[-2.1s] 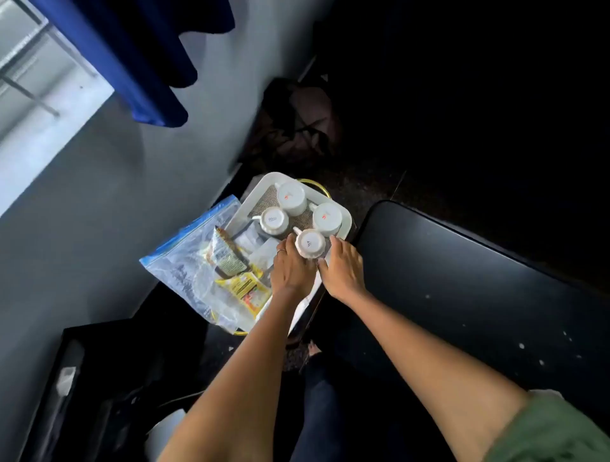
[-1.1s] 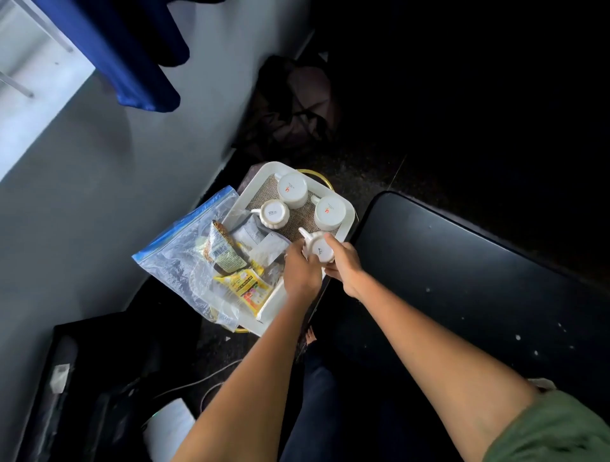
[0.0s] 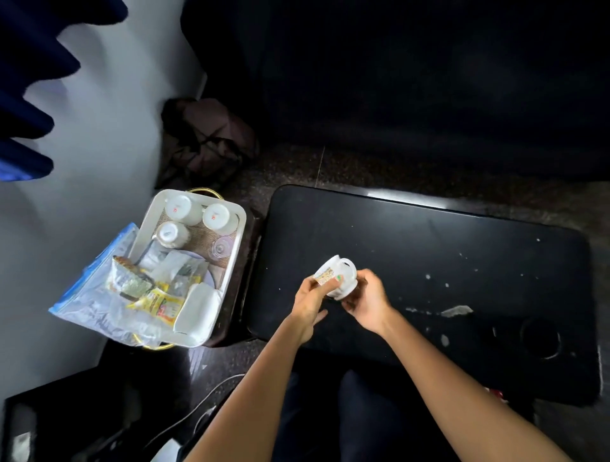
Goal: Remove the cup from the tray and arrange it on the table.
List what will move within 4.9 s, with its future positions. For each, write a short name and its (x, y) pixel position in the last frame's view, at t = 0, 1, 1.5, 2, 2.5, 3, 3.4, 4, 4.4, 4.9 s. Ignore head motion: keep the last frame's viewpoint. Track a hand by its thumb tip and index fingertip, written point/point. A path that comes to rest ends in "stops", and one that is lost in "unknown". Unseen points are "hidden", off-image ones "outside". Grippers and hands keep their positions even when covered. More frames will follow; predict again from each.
small patterned white teacup: (336, 277) (351, 283) (351, 278) stops
small patterned white teacup: (173, 234) (173, 234) (173, 234) (173, 234) (173, 234) (170, 234) (171, 233) (255, 258) (318, 268) (372, 271)
left hand: (339, 280)/(329, 279) (363, 291)/(343, 276) (357, 289)/(339, 268) (317, 268)/(304, 253) (216, 236)/(195, 225) (178, 233)/(147, 230) (169, 235)/(155, 228) (265, 263)/(240, 248) (322, 279)/(311, 252) (374, 274)/(368, 263)
right hand: (353, 275)/(339, 278) (366, 289)/(362, 270) (362, 287)/(361, 268) (320, 267)/(315, 248) (222, 230)/(217, 223) (184, 234)/(180, 228) (178, 241)/(180, 226) (258, 243)/(256, 244) (320, 251)/(312, 255) (384, 264)/(363, 252)

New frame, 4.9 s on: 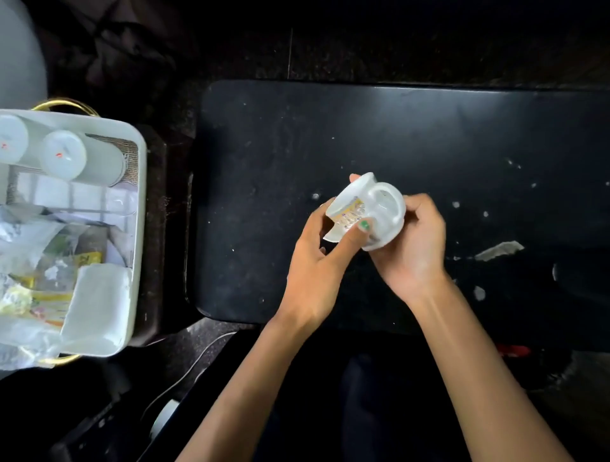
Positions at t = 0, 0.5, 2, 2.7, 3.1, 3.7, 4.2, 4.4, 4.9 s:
small patterned white teacup: (367, 212) (393, 220) (401, 227) (395, 226) stops
tall plain white mug: (81, 158) (81, 158) (81, 158) (81, 158) (77, 153) (143, 148) (260, 167) (291, 171) (331, 153)
left hand: (368, 224)/(358, 201) (418, 245)/(382, 204) (371, 248)/(369, 209) (85, 177)/(42, 174) (88, 168)/(63, 159) (156, 199)/(106, 159) (239, 159)/(265, 165) (297, 172)/(283, 159) (348, 180)/(311, 142)
right hand: (389, 198)/(348, 179) (458, 231)/(437, 213) (409, 228)/(408, 200) (97, 147)/(92, 125) (74, 157)/(84, 129) (98, 153)/(143, 132) (265, 181)/(268, 159) (308, 192)/(308, 148) (356, 185)/(365, 135)

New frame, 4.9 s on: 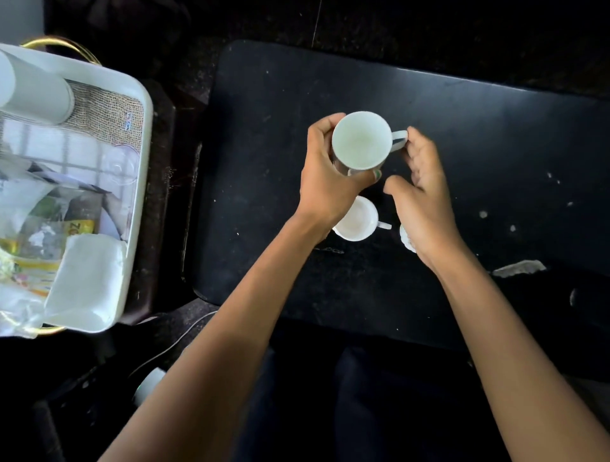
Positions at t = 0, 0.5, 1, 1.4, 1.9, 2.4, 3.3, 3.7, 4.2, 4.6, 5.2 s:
tall plain white mug: (362, 143) (362, 159) stops
tall plain white mug: (31, 90) (31, 90) (31, 90) (31, 90) (36, 80) (57, 90) (275, 154) (332, 180) (427, 183) (461, 174) (455, 181)
left hand: (380, 176)/(342, 128) (364, 191)/(354, 137) (334, 166)/(306, 115) (111, 129)/(66, 99) (22, 103)/outside (71, 141)/(8, 115) (236, 137)/(274, 144) (352, 198)/(304, 153) (440, 221)/(410, 153) (466, 210)/(447, 148) (465, 206)/(447, 152)
right hand: (387, 183)/(405, 127) (385, 192)/(396, 158) (383, 165)/(397, 130) (166, 112)/(141, 83) (45, 97)/(20, 44) (37, 121)/(20, 74) (267, 182)/(290, 147) (361, 221)/(382, 146) (442, 239)/(490, 168) (469, 222)/(513, 169) (465, 218)/(496, 183)

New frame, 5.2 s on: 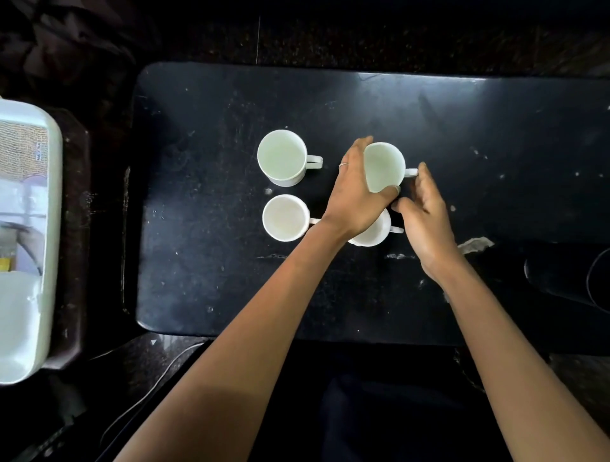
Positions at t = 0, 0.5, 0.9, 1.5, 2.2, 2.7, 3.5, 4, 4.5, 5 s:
small patterned white teacup: (286, 218) (286, 218) (286, 218) (286, 218) (286, 218) (286, 218) (287, 217) (288, 197) stops
tall plain white mug: (283, 157) (283, 157) (283, 157) (297, 138) stops
tall plain white mug: (382, 167) (375, 168) (375, 168) (375, 168) (379, 168) (383, 146) stops
left hand: (393, 188)/(368, 139) (338, 197)/(337, 163) (265, 184)/(241, 148) (273, 152)/(270, 122) (359, 213)/(358, 169) (364, 193)/(362, 145) (278, 279)/(275, 234) (277, 254)/(274, 212) (301, 279)/(299, 228) (342, 271)/(348, 227)
right hand: (397, 202)/(423, 163) (393, 207)/(415, 168) (282, 198)/(302, 161) (287, 167)/(319, 128) (367, 205)/(402, 172) (371, 186)/(403, 151) (297, 277)/(295, 233) (297, 259)/(296, 215) (331, 287)/(348, 233) (354, 285)/(378, 241)

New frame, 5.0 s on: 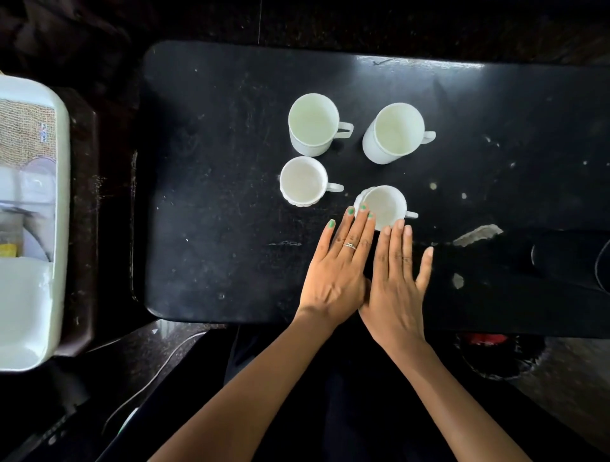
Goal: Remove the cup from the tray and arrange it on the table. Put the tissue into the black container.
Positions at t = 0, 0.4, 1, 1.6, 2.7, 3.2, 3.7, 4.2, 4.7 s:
small patterned white teacup: (381, 207) (388, 190) stops
stack of white tissues: (25, 309) (25, 309) (25, 309) (25, 309) outside outside (106, 262) (172, 262) (212, 238)
left hand: (356, 257)/(363, 214) (365, 239)/(369, 197) (313, 260)/(320, 216) (57, 312)/(19, 293) outside outside (61, 263)/(76, 261) (137, 252)/(126, 219) (102, 224)/(189, 216)
right hand: (367, 272)/(392, 227) (369, 257)/(399, 210) (333, 259)/(333, 216) (17, 265)/(17, 244) outside outside (98, 226)/(85, 221) (135, 224)/(158, 183) (214, 209)/(214, 205)

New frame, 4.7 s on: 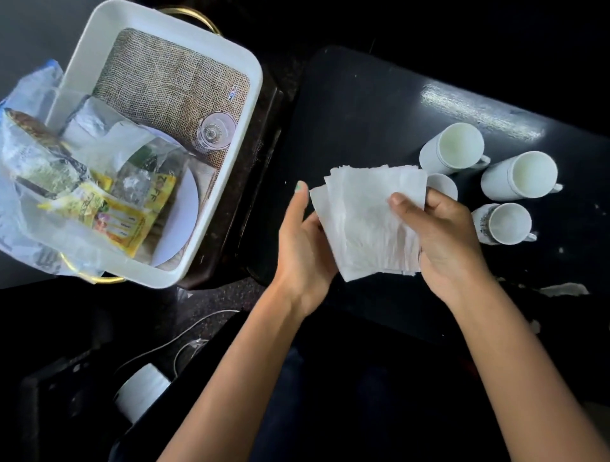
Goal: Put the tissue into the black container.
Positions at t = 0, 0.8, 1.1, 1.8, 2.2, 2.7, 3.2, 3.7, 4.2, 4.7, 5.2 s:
stack of white tissues: (372, 221) (378, 225) (378, 226) (361, 210) (396, 188) outside outside outside outside outside outside
left hand: (308, 182)/(363, 197) (367, 214)/(382, 211) (370, 209)/(384, 210) (347, 192)/(365, 195) (363, 179)/(367, 180) (598, 228)/outside outside outside outside outside outside
right hand: (391, 197)/(386, 194) (430, 171)/(404, 157) (434, 164)/(391, 153) (400, 185)/(381, 202) (423, 197)/(426, 190) outside outside outside outside outside outside

